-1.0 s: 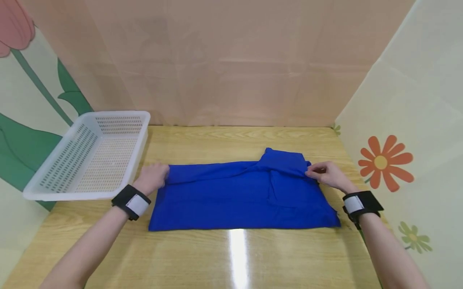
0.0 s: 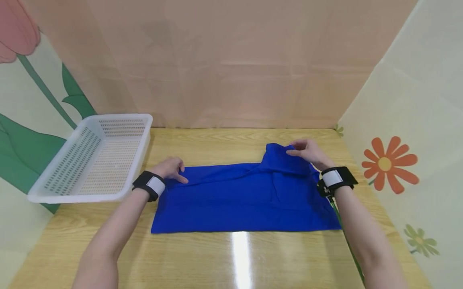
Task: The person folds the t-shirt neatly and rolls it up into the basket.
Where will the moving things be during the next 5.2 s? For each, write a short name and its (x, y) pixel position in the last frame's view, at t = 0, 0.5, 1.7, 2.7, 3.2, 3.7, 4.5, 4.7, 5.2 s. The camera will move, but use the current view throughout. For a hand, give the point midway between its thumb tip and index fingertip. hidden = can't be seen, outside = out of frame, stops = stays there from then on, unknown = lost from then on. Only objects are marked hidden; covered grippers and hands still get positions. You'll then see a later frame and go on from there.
left hand: (196, 177) (196, 177) (196, 177) (196, 176) (196, 176) (203, 173) (219, 183) unknown
right hand: (300, 149) (311, 194) (320, 164) (320, 166) (327, 164) (312, 159) (286, 173) (286, 171) (285, 167)

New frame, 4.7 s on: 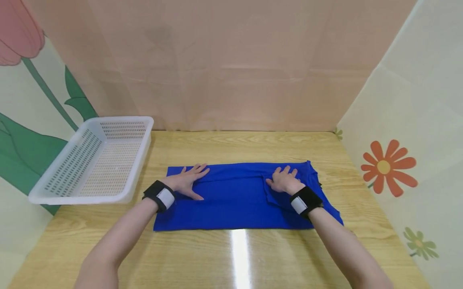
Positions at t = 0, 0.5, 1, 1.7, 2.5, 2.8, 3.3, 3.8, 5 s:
blue t-shirt: (245, 195) (245, 191) (245, 190) (245, 188) (245, 185) stops
right hand: (286, 174) (285, 169) (286, 178) (282, 177) (278, 168) (278, 163) (277, 165) (274, 161) (279, 158)

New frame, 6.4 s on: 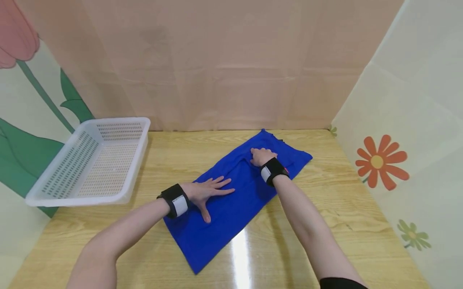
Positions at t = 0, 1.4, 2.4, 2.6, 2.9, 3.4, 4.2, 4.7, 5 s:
left hand: (235, 205) (235, 203) (228, 204) (224, 212) (224, 215) (224, 213) (223, 217) (228, 220) (234, 225)

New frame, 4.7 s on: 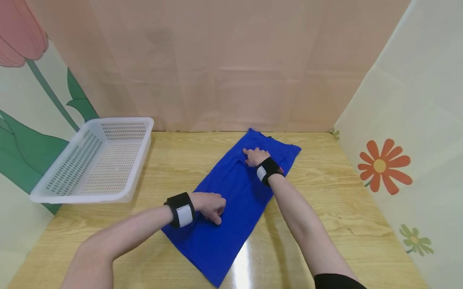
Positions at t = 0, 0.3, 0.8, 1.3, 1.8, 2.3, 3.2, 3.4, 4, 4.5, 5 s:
blue t-shirt: (235, 194) (236, 195) (241, 197) (247, 197) stops
left hand: (229, 221) (235, 226) (249, 233) (264, 234) (266, 235) (257, 206) (233, 201) (233, 209) (233, 228) (229, 248) (227, 269)
right hand: (256, 155) (252, 155) (243, 155) (239, 156) (240, 156) (246, 152) (266, 168) (270, 181) (282, 212) (284, 232) (294, 252)

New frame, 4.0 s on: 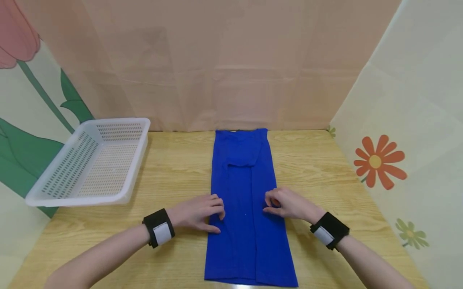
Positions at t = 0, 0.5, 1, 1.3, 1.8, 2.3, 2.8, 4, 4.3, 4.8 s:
left hand: (231, 227) (228, 246) (227, 267) (226, 275) (230, 271) (238, 258) (241, 258) (232, 257) (233, 254) (235, 251)
right hand: (280, 210) (282, 229) (293, 249) (301, 259) (301, 268) (299, 282) (297, 274) (294, 263) (295, 258) (296, 254)

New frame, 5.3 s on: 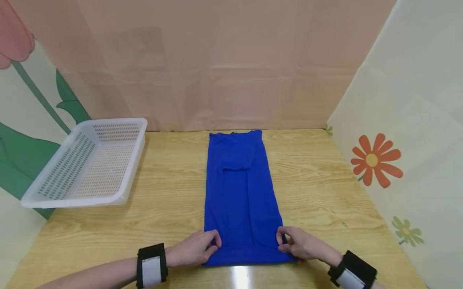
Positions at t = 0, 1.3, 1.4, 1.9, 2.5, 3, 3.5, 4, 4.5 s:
right hand: (291, 247) (288, 245) (286, 244) (280, 256) (283, 241) (283, 239) (280, 242) (282, 249) (282, 237)

